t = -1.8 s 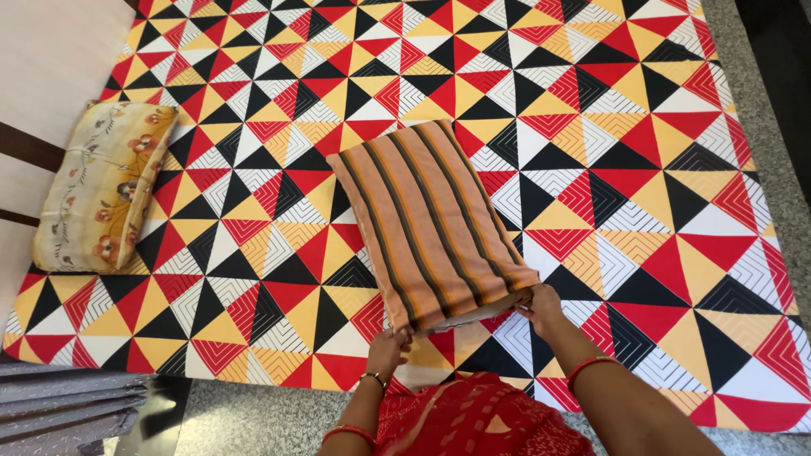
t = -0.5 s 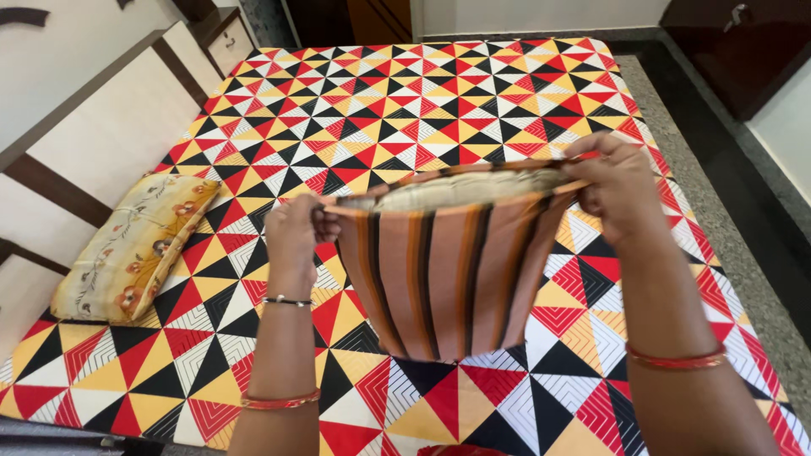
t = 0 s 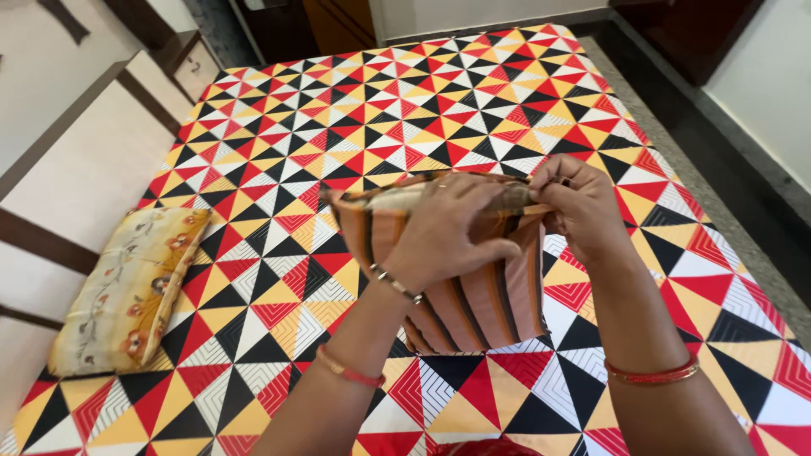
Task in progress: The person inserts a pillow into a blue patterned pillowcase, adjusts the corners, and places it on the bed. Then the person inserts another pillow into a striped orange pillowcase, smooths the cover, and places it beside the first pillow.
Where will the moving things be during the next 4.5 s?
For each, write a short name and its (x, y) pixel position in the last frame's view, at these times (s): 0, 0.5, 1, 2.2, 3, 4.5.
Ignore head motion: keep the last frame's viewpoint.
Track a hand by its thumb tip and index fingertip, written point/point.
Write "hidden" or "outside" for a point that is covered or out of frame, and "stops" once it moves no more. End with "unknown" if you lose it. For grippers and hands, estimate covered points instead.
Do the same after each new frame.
orange striped pillow: (456, 279) (420, 262) (464, 268) (461, 274) (426, 281) (376, 292)
left hand: (514, 242)/(497, 188) (529, 262)/(519, 233) (388, 250)/(382, 227) (380, 230)/(359, 239) (483, 262)/(468, 212) (379, 257)/(376, 244)
right hand: (538, 189)/(540, 184) (550, 196)/(551, 190) (595, 204)/(598, 196) (483, 237)/(502, 221) (497, 196)/(506, 210) (416, 205)/(426, 212)

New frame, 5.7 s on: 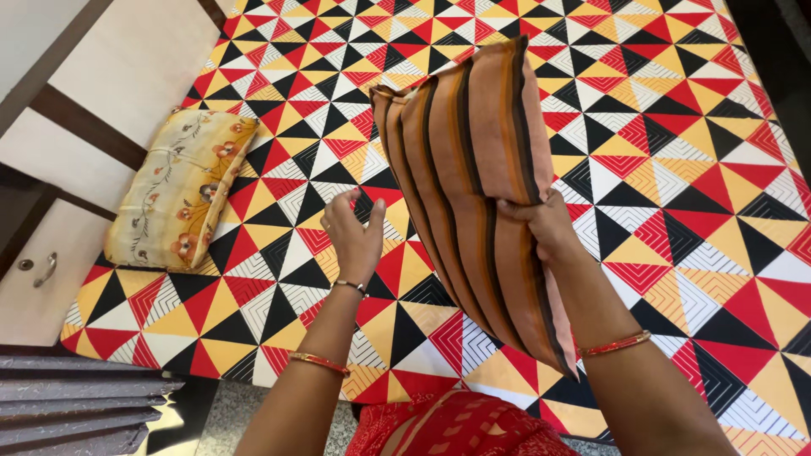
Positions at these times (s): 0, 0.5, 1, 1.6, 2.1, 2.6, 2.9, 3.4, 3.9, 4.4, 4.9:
orange striped pillow: (471, 196) (407, 167) (393, 214) (380, 248) (377, 256) (380, 256) (371, 260) (362, 244) (390, 248) (393, 244) (409, 264)
yellow floral pillow: (181, 187) (181, 187) (181, 187) (181, 187) (181, 187) (181, 187) (181, 187) (181, 187) (181, 187) (181, 187) (204, 187)
left hand: (384, 203)/(358, 195) (294, 260)/(318, 278) (274, 247)/(275, 242) (314, 256)/(302, 242) (320, 266)/(294, 243) (321, 274)/(295, 245) (320, 267)/(294, 243) (324, 263)/(301, 237) (372, 311)/(390, 286) (321, 292)/(325, 275) (215, 263)/(228, 269)
right hand: (500, 203)/(506, 191) (448, 154)/(442, 143) (421, 209)/(421, 205) (363, 249)/(377, 239) (455, 237)/(480, 237) (304, 249)/(310, 227) (461, 213)/(463, 209) (351, 249)/(359, 225) (470, 245)/(489, 255) (406, 283)/(416, 294) (400, 287)/(403, 291)

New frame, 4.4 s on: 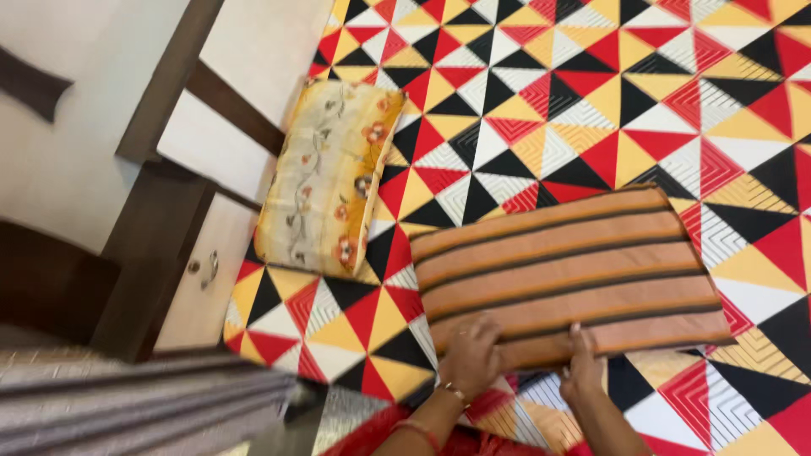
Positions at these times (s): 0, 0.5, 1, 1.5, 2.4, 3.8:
orange striped pillow: (564, 279) (572, 299) (577, 295) (554, 288) (715, 320) (582, 217)
yellow floral pillow: (329, 176) (333, 181) (323, 180) (303, 142) (533, 160) (766, 134)
left hand: (495, 349)/(498, 327) (336, 265)/(346, 269) (318, 240)/(337, 238) (301, 167)/(314, 157) (634, 314)/(654, 236) (466, 249)/(467, 263)
right hand: (580, 334)/(583, 341) (578, 342)/(571, 340) (557, 327)/(551, 332) (525, 294)/(559, 298) (706, 222)/(658, 203) (620, 236)/(609, 240)

